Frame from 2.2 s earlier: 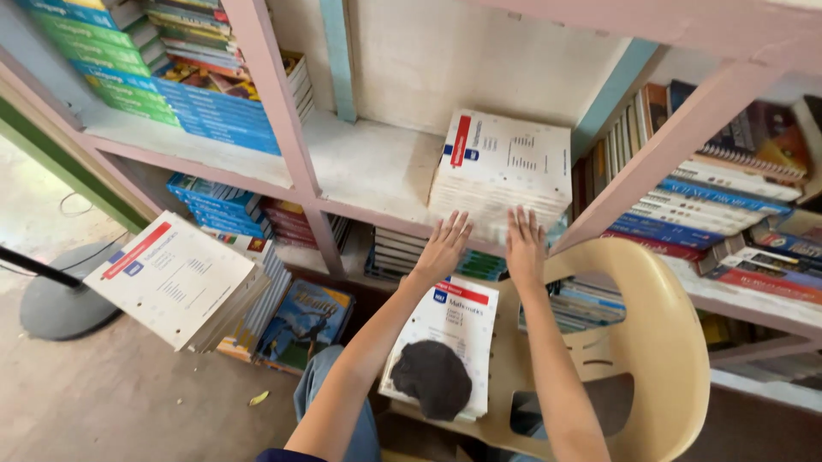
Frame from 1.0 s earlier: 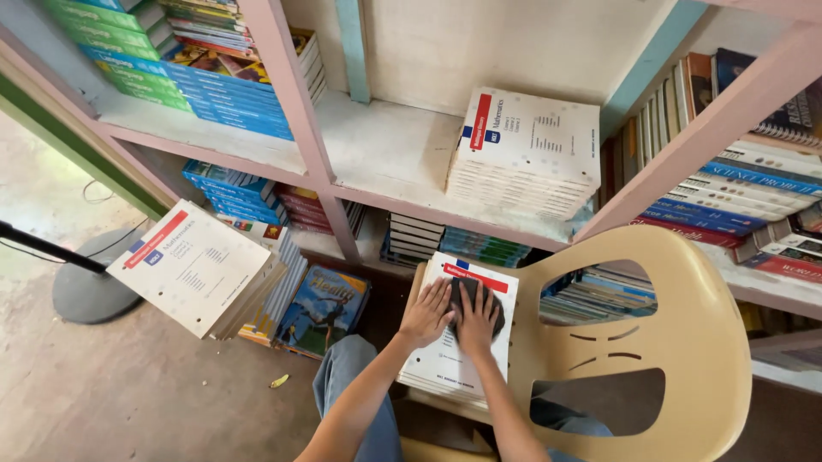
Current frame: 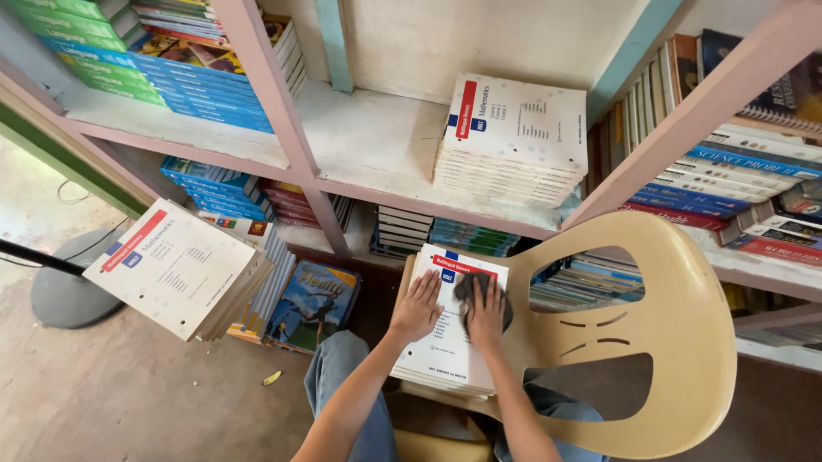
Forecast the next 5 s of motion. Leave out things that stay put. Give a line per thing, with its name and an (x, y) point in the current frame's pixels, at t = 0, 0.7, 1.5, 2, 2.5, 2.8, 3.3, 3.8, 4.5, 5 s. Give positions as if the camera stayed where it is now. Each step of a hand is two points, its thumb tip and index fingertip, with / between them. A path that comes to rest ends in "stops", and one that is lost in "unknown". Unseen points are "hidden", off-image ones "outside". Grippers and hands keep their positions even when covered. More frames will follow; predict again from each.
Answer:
dark gray round cleaning cloth: (483, 304) (479, 364) (457, 318) (455, 296) (450, 280) (445, 272) (431, 298) (432, 307) (444, 314) (458, 272)
left hand: (444, 306)/(442, 279) (446, 303)/(443, 275) (443, 298)/(439, 271) (441, 294)/(439, 268) (439, 283)/(437, 258) (467, 294)/(464, 268) (447, 318)/(454, 295) (448, 328)/(455, 305) (456, 338)/(466, 316) (473, 291)/(477, 270)
right hand: (467, 300)/(474, 277) (460, 363)/(470, 338) (436, 320)/(440, 295) (434, 299)/(437, 274) (479, 275)/(479, 258) (479, 282)/(484, 263) (479, 284)/(483, 264) (479, 284)/(484, 264) (479, 285)/(484, 263) (485, 292)/(486, 267)

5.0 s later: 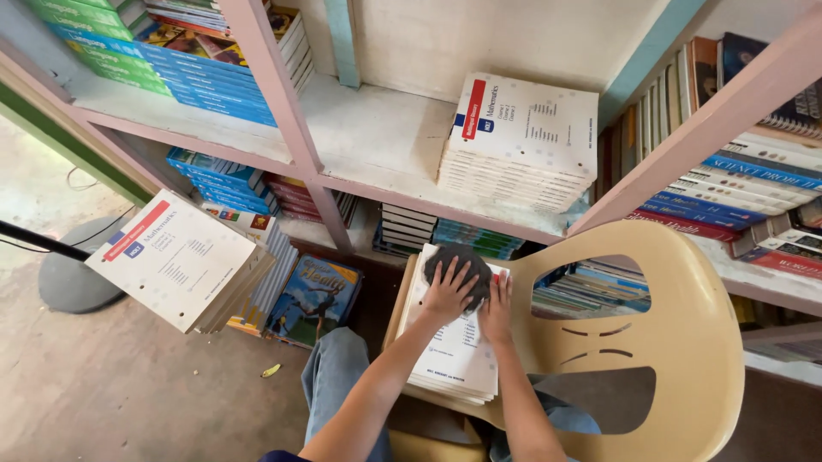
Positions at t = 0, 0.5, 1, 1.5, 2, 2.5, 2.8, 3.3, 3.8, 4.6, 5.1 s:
dark gray round cleaning cloth: (459, 278) (454, 324) (458, 343) (474, 288) (473, 325) (443, 337) (442, 330) (509, 324) (523, 340) (507, 369) (467, 371)
white Mathematics workbook: (453, 318) (453, 318) (453, 318) (453, 318) (453, 318) (456, 320) (464, 322) (477, 305) (457, 311) (448, 324) (450, 321)
left hand: (473, 298)/(478, 276) (469, 348)/(473, 318) (451, 295)/(441, 268) (446, 293)/(441, 268) (445, 296)/(430, 264) (433, 294)/(433, 263) (448, 285)/(445, 258) (454, 278)/(454, 268) (427, 276)/(422, 254) (412, 304)/(416, 271) (449, 304)/(448, 276)
right hand: (486, 299)/(488, 274) (482, 297)/(485, 275) (432, 353)/(440, 324) (451, 290)/(458, 266) (445, 319)/(465, 298) (396, 341)/(430, 316) (416, 336)/(442, 302) (488, 348)/(499, 319) (497, 359)/(507, 343) (507, 364)/(516, 352) (429, 385)/(451, 346)

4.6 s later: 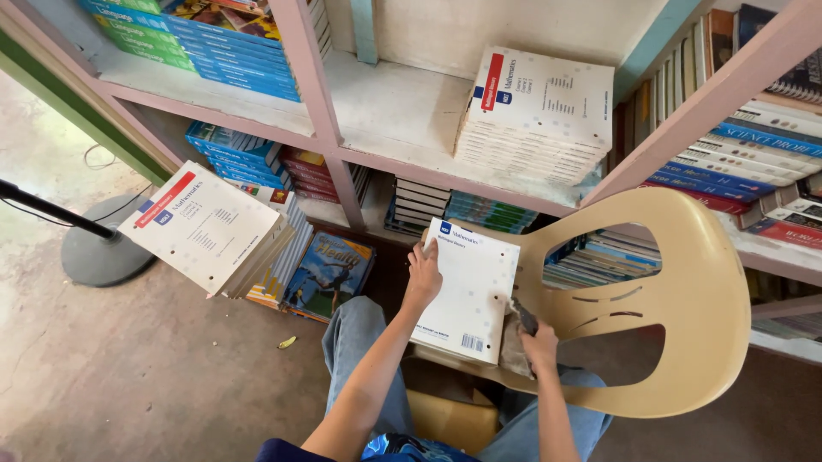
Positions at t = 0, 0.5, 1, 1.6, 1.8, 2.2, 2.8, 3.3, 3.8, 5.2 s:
dark gray round cleaning cloth: (519, 334) (482, 331) (489, 281) (486, 295) (472, 328) (479, 261) (449, 318) (444, 318) (450, 248) (460, 245)
left hand: (430, 271)/(433, 240) (464, 272)/(463, 246) (462, 268)/(464, 245) (460, 267)/(463, 245) (461, 264)/(463, 244) (460, 260)/(460, 239) (453, 251)/(457, 236) (466, 332)/(475, 303) (470, 254)/(475, 234) (458, 245)/(460, 221)
right hand: (519, 329)/(527, 319) (446, 345)/(468, 309) (466, 277)/(468, 257) (463, 293)/(467, 270) (444, 332)/(445, 306) (453, 264)/(455, 242) (425, 320)/(421, 298) (484, 274)/(494, 256) (483, 275)/(494, 257) (485, 265)/(494, 249)

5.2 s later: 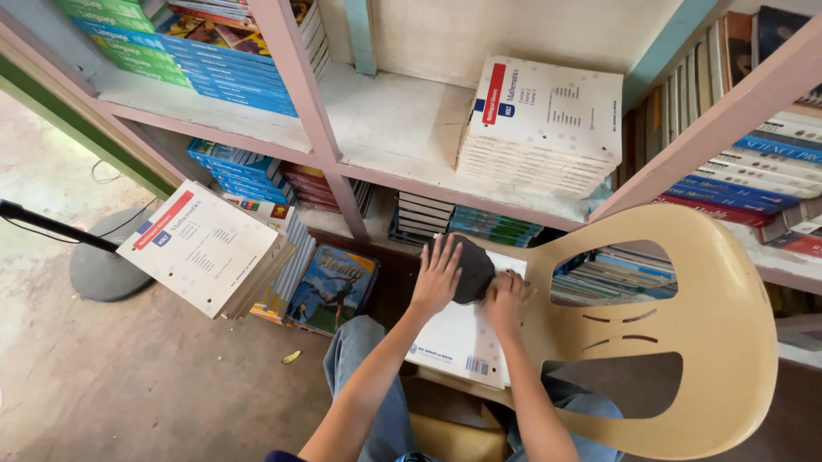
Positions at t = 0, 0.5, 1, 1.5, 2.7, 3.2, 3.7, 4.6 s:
dark gray round cleaning cloth: (464, 268) (483, 273) (495, 292) (479, 267) (460, 349) (485, 359) (499, 304) (496, 311)
right hand: (491, 286)/(501, 270) (456, 273)/(461, 248) (475, 284)/(487, 263) (457, 265)/(459, 243) (433, 345)/(445, 319) (461, 355)/(473, 328) (481, 295)/(494, 274) (481, 302)/(496, 281)

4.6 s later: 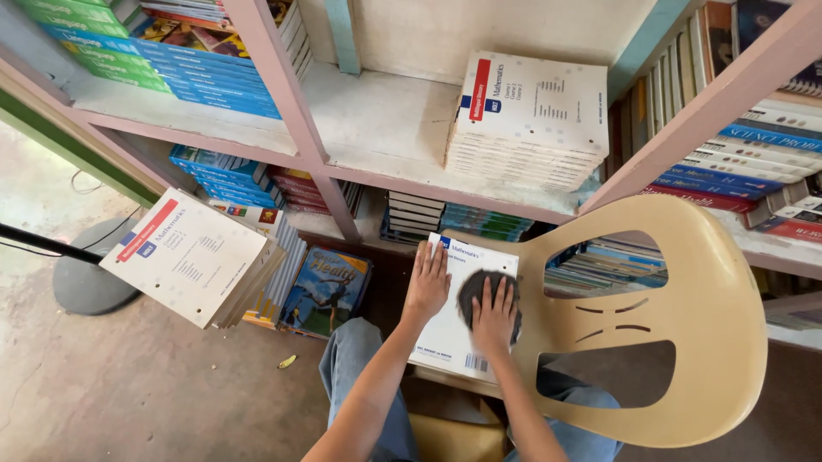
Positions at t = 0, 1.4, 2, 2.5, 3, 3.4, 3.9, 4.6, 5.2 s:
dark gray round cleaning cloth: (489, 307) (492, 339) (506, 311) (540, 304) (501, 312) (544, 315) (500, 311) (487, 309) (534, 315)
white Mathematics workbook: (461, 305) (463, 307) (468, 333) (482, 304) (486, 321) (482, 320) stops
left hand: (451, 276)/(446, 251) (498, 290)/(512, 297) (471, 285)/(486, 260) (471, 289)/(461, 282) (462, 288)/(458, 289) (455, 296)/(446, 292) (447, 294)/(442, 290) (443, 290)/(441, 291) (453, 297)/(452, 273)
right hand: (474, 299)/(487, 277) (482, 333)/(515, 316) (508, 313)/(517, 291) (526, 306)/(529, 278) (474, 297)/(487, 288) (527, 293)/(530, 291) (468, 298)/(480, 285) (455, 291)/(466, 284) (508, 285)/(516, 290)

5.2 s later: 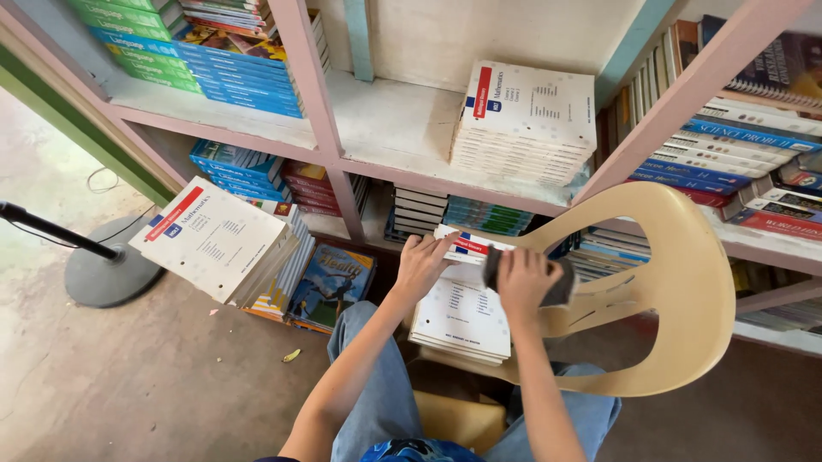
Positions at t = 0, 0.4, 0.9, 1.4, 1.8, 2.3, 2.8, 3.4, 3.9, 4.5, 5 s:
dark gray round cleaning cloth: (528, 276) (471, 271) (471, 276) (477, 273) (463, 254) (426, 241) (464, 255) (441, 243) (428, 245) (461, 251) (463, 229)
left hand: (458, 259)/(457, 235) (445, 252)/(454, 243) (446, 252)/(455, 248) (460, 273)/(474, 234) (484, 259)/(493, 254) (439, 249)/(453, 237) (481, 271)/(501, 257) (458, 261)/(474, 242) (438, 260)/(460, 244) (467, 270)/(491, 246) (465, 223)/(479, 222)
right hand: (505, 250)/(512, 255) (477, 254)/(477, 231) (509, 285)/(509, 263) (512, 286)/(510, 266) (504, 278)/(513, 261) (497, 266)/(511, 264) (498, 275)/(510, 270) (498, 270)/(509, 267) (495, 276)/(507, 273) (501, 267)/(511, 262) (511, 245)/(518, 242)

